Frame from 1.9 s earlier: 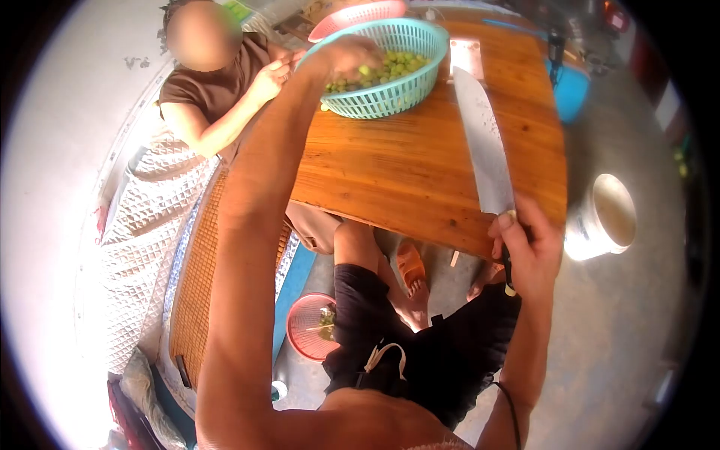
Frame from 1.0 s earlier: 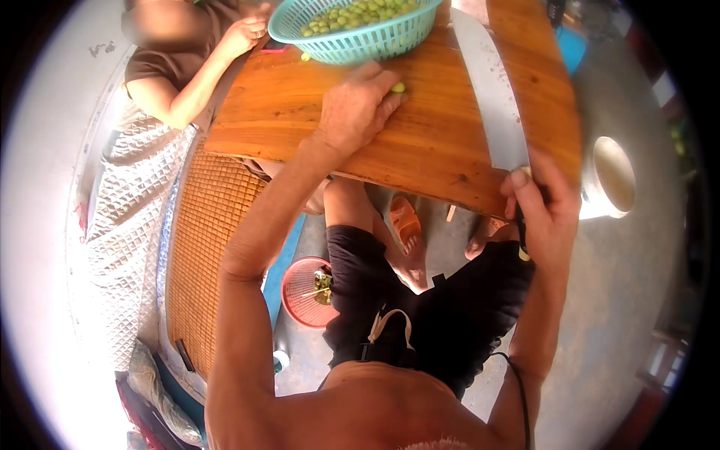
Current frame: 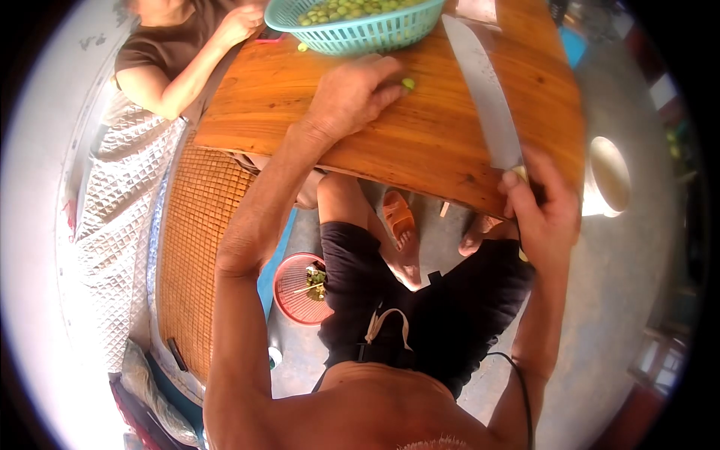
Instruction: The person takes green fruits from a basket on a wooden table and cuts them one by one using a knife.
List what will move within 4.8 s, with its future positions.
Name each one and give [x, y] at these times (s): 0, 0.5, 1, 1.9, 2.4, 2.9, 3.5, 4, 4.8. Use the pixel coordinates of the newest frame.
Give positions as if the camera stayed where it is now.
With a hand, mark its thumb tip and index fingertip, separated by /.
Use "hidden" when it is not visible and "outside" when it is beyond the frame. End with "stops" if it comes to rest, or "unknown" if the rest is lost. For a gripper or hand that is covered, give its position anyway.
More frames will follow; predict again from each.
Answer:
large kitchen knife with black handle: [497, 124] [476, 130] [423, 132] [419, 134] [404, 126] [398, 119] [442, 104] [446, 104] [443, 113]
small green fruit: [408, 83] [378, 101] [378, 108] [381, 110] [378, 110] [378, 109] [366, 87] [332, 65] [286, 39]
left hand: [402, 89]/[397, 73] [376, 108]/[367, 98] [373, 116]/[364, 100] [375, 114]/[371, 104] [374, 112]/[370, 103] [375, 111]/[370, 102] [365, 92]/[354, 83] [305, 48]/[296, 47] [376, 86]/[361, 79]
right hand: [508, 173]/[511, 142] [501, 182]/[498, 144] [451, 160]/[438, 124] [448, 160]/[436, 125] [432, 149]/[420, 113] [419, 139]/[407, 106] [467, 151]/[459, 106] stops

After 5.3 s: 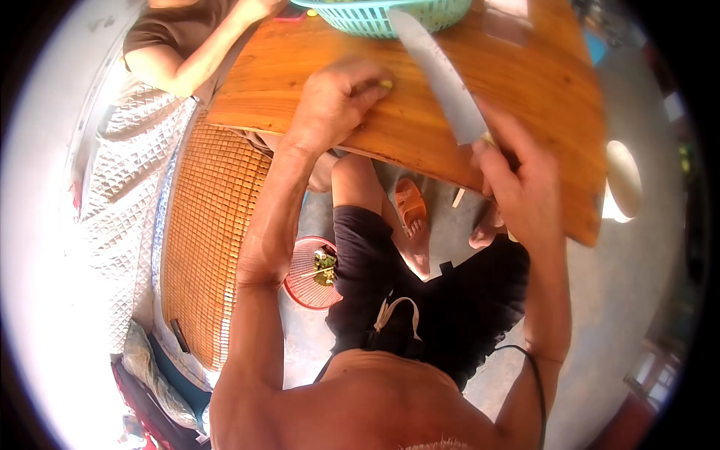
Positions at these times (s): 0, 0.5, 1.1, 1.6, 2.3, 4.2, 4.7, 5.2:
large kitchen knife with black handle: [459, 108] [440, 117] [426, 111] [414, 99] [519, 118] hidden hidden hidden
left hand: [385, 93]/[386, 81] [386, 91]/[381, 81] [384, 90]/[381, 82] [384, 90]/[380, 82] [379, 79]/[369, 70] unknown
right hand: [483, 144]/[475, 105] [469, 145]/[453, 110] [457, 138]/[440, 101] [438, 118]/[425, 86] [532, 167]/[532, 124] unknown

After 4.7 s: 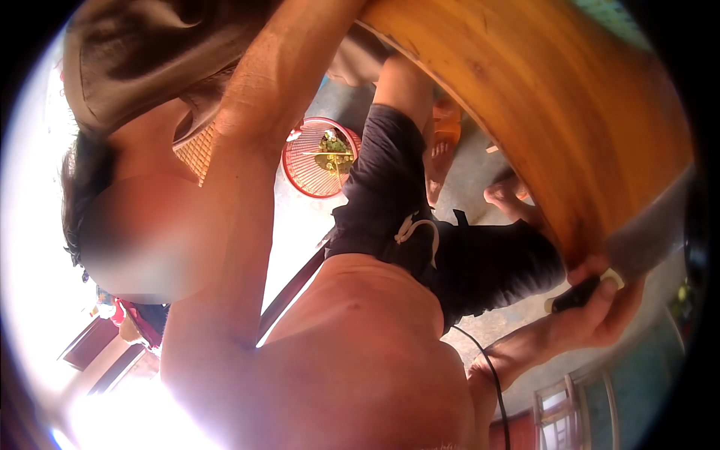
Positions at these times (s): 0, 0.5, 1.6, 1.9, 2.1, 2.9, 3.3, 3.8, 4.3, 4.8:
large kitchen knife with black handle: hidden hidden [641, 228] [640, 227] [651, 232] [670, 225] [663, 220] [667, 220] [664, 223] [659, 226]

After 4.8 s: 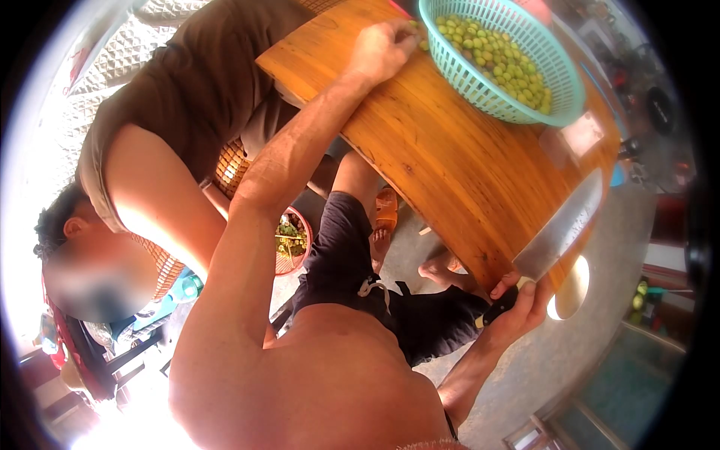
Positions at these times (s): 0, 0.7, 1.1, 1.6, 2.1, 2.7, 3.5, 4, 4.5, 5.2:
large kitchen knife with black handle: [547, 247] [543, 245] [538, 237] [528, 237] [524, 235] [503, 224] [478, 203] [475, 199] [473, 181] [531, 253]
left hand: [418, 39]/[414, 33] [418, 39]/[414, 32] [436, 75]/[427, 65] [479, 145]/[464, 122] [432, 142]/[443, 116] [443, 151]/[446, 137] [446, 150]/[451, 140] [449, 149]/[452, 140] [450, 148]/[454, 139] [447, 135]/[445, 123]
right hand: [533, 279]/[530, 260] [533, 277]/[530, 258] [525, 272]/[521, 256] [517, 269]/[515, 257] [512, 270]/[515, 254] [496, 262]/[504, 240] [484, 238]/[493, 208] [479, 228]/[489, 198] [476, 205]/[484, 176] [528, 284]/[539, 263]

